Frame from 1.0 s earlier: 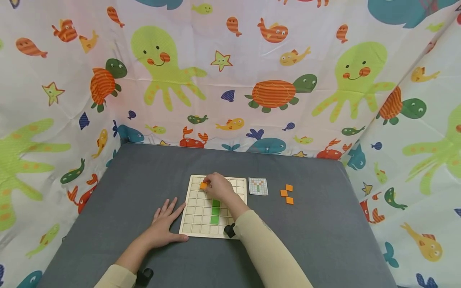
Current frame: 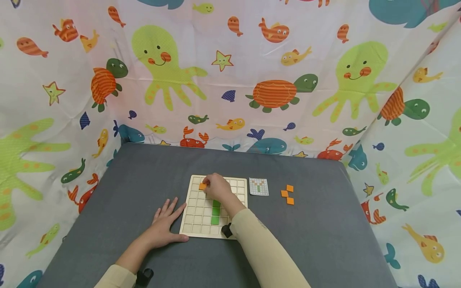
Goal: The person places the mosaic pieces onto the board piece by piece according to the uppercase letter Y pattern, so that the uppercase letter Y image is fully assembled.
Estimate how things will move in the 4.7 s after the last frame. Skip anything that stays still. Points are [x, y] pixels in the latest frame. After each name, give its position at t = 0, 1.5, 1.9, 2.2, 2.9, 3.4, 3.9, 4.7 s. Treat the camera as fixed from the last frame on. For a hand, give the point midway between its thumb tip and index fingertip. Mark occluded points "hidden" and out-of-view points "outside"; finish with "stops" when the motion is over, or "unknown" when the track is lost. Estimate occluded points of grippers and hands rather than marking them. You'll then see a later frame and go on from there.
right hand: [206, 187] [226, 178] [238, 177] [251, 178] [279, 186] [291, 192] [293, 198] [291, 201]

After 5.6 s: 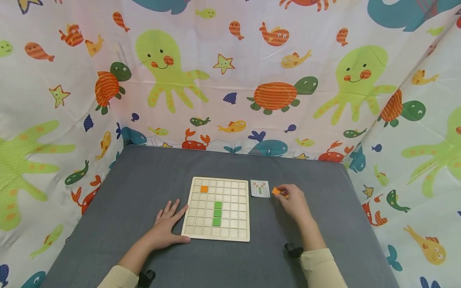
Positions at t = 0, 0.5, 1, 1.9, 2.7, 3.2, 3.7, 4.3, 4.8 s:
orange square mosaic tile: [276, 191] [264, 189] [252, 188] [237, 188] [221, 189] [212, 193] [209, 195] stops
right hand: [277, 192] [264, 189] [253, 188] [238, 189] [222, 189] [214, 192] [211, 196] [213, 196] [223, 190]

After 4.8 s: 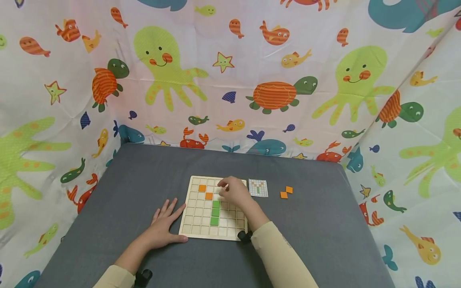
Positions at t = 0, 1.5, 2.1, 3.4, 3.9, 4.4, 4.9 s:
orange square mosaic tile: [289, 190] [289, 190] hidden [289, 190] [288, 189] [272, 184] [256, 185]
right hand: [221, 189] [261, 184] [276, 184] [290, 190] [289, 188] [273, 184] [257, 184]

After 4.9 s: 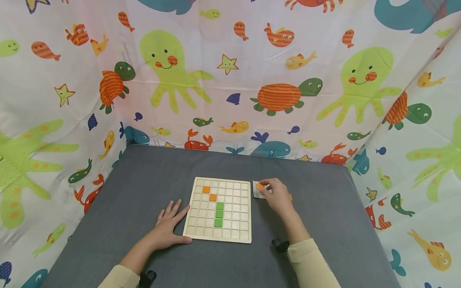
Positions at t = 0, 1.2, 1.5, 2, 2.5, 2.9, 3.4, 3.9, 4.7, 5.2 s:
orange square mosaic tile: [260, 186] [233, 193] [229, 196] stops
right hand: [261, 186] [233, 194] [230, 196] [230, 199] [236, 193] [251, 188] [272, 188] [286, 191] [289, 198] [287, 196]

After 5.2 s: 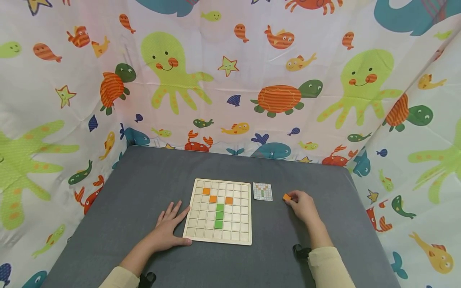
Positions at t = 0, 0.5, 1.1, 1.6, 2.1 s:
orange square mosaic tile: [287, 197] [274, 190] [250, 188] [238, 191] [236, 193]
right hand: [288, 197] [275, 191] [251, 188] [239, 191] [238, 193]

